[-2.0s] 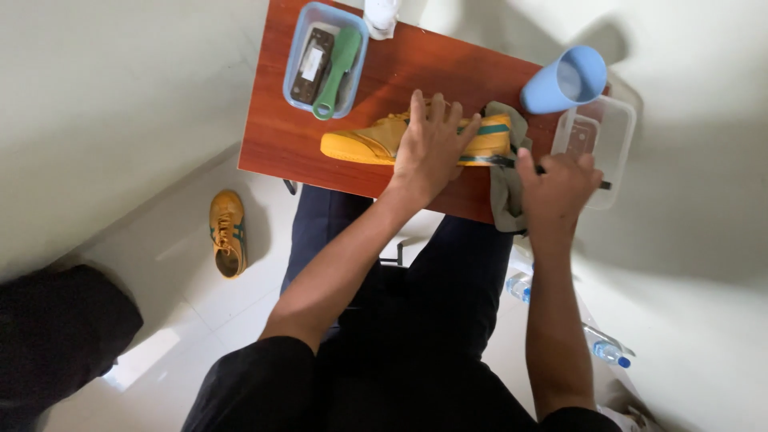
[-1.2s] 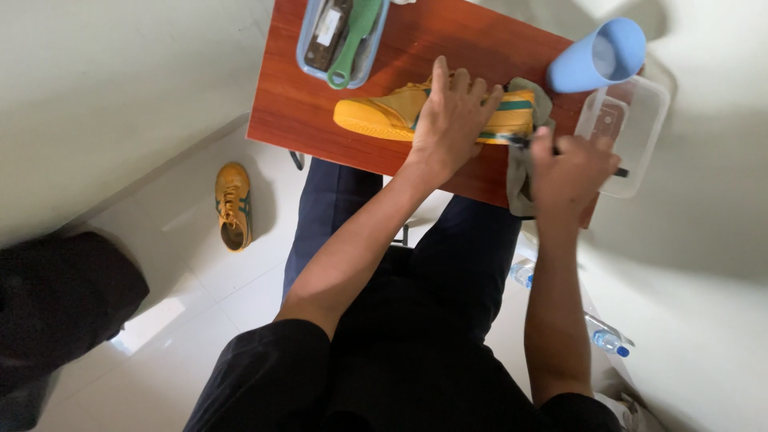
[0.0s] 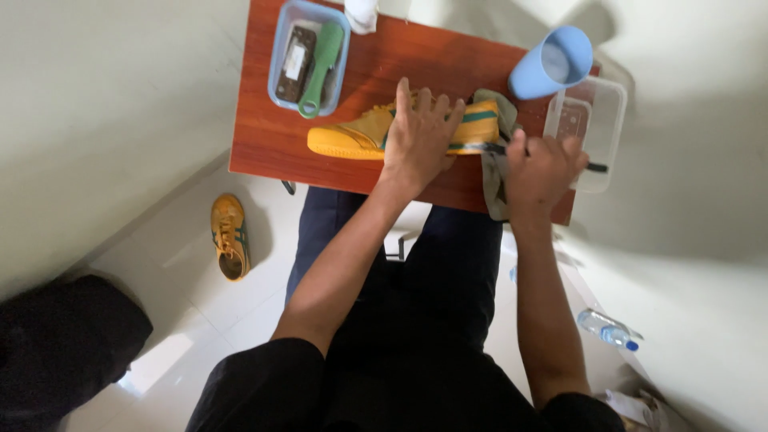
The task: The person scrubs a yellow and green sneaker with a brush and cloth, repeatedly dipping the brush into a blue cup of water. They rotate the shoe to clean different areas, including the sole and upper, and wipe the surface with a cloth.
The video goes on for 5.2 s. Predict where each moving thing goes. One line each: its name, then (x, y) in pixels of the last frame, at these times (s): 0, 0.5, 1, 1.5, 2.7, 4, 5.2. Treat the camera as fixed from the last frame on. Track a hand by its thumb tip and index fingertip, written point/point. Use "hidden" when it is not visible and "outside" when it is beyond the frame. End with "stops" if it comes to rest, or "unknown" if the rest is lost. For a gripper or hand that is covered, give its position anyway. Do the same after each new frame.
black toothbrush: (545, 157) (547, 152) (532, 150) (540, 151) (524, 151) (544, 153) (533, 153)
right hand: (521, 133)/(525, 157) (526, 127)/(529, 153) (511, 129)/(518, 157) (520, 128)/(521, 149) (499, 131)/(504, 156) (523, 127)/(523, 152) (514, 127)/(512, 162)

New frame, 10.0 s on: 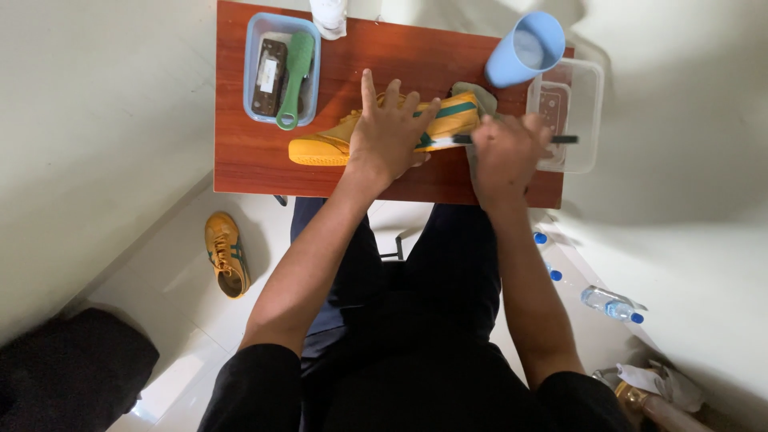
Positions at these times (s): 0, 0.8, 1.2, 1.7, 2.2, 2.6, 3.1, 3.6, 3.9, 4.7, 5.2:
black toothbrush: (514, 139) (516, 141) (514, 142) (524, 141) (515, 140) (522, 138) (503, 138) (498, 137) (501, 135) (508, 157) (472, 165)
left hand: (429, 159)/(436, 100) (428, 159)/(435, 101) (428, 160)/(436, 101) (429, 160)/(437, 100) (429, 159)/(436, 99) (429, 159)/(436, 100) (428, 158)/(436, 99) (427, 156)/(431, 103) (428, 157)/(434, 103) (428, 155)/(430, 100) (426, 149)/(419, 97)
right hand: (489, 117)/(487, 140) (494, 117)/(492, 140) (491, 121)/(489, 148) (501, 118)/(502, 143) (492, 119)/(498, 143) (500, 116)/(503, 145) (476, 116)/(478, 141) (471, 114)/(474, 139) (476, 109)/(476, 141) (517, 131)/(495, 143) (469, 135)/(463, 162)

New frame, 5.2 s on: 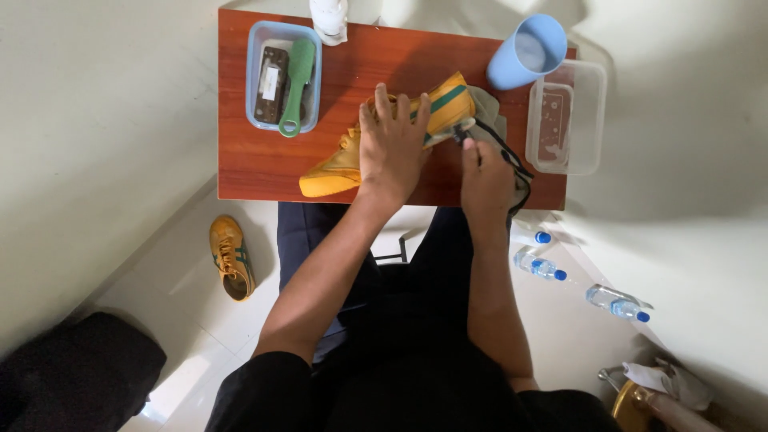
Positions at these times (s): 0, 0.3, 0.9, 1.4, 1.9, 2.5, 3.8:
black toothbrush: (475, 168) (491, 161) (481, 161) (480, 162) (482, 161) (471, 168) (491, 159)
right hand: (473, 139)/(466, 165) (489, 131)/(485, 165) (473, 132)/(474, 166) (473, 134)/(466, 169) (480, 128)/(475, 164) (461, 140)/(458, 174) (485, 128)/(478, 156)

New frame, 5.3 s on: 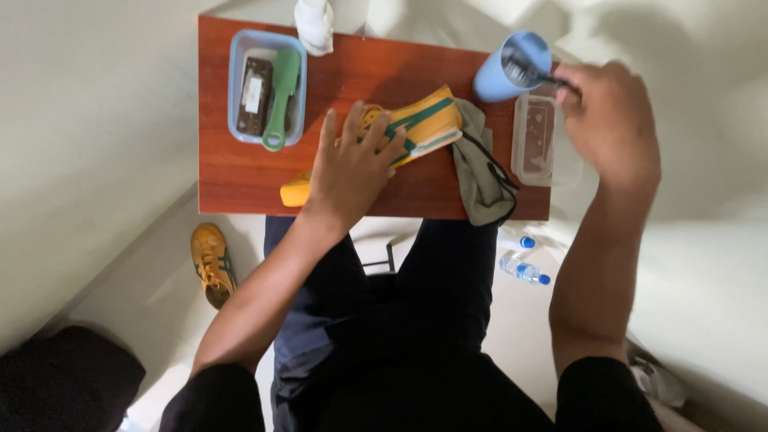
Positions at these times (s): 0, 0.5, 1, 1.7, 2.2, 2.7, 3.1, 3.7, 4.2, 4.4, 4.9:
black toothbrush: (566, 84) (469, 153) (456, 154) (465, 150) (458, 154) (485, 145) (505, 137) (483, 145) (448, 152) (488, 139) (487, 141)
right hand: (563, 89)/(545, 72) (426, 159)/(450, 160) (414, 163)/(436, 163) (423, 153)/(446, 156) (415, 158)/(438, 159) (443, 140)/(469, 151) (470, 124)/(487, 145) (451, 131)/(467, 153) (409, 152)/(436, 165) (452, 127)/(477, 149) (448, 130)/(469, 151)

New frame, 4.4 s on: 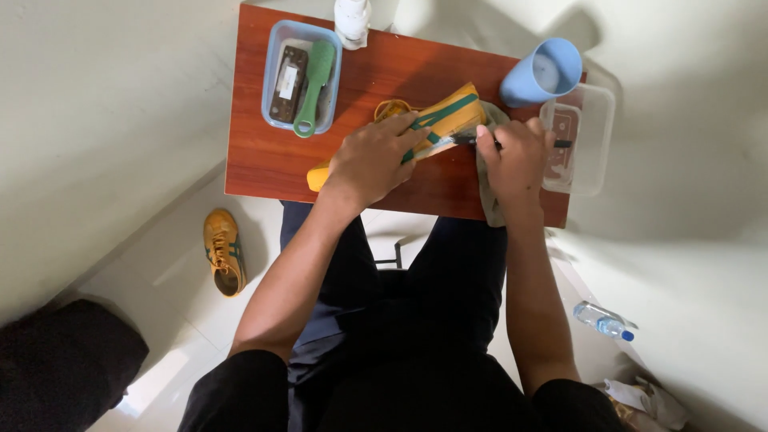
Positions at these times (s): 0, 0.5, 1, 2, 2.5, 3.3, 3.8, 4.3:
black toothbrush: (512, 140) (512, 143) (491, 149) (474, 159) (480, 160) (487, 177) (507, 148) (532, 144)
right hand: (479, 126)/(500, 150) (474, 129)/(493, 152) (456, 142)/(475, 161) (435, 152)/(459, 173) (438, 154)/(463, 170) (449, 180)/(450, 151) (468, 142)/(488, 162) (498, 126)/(510, 150)

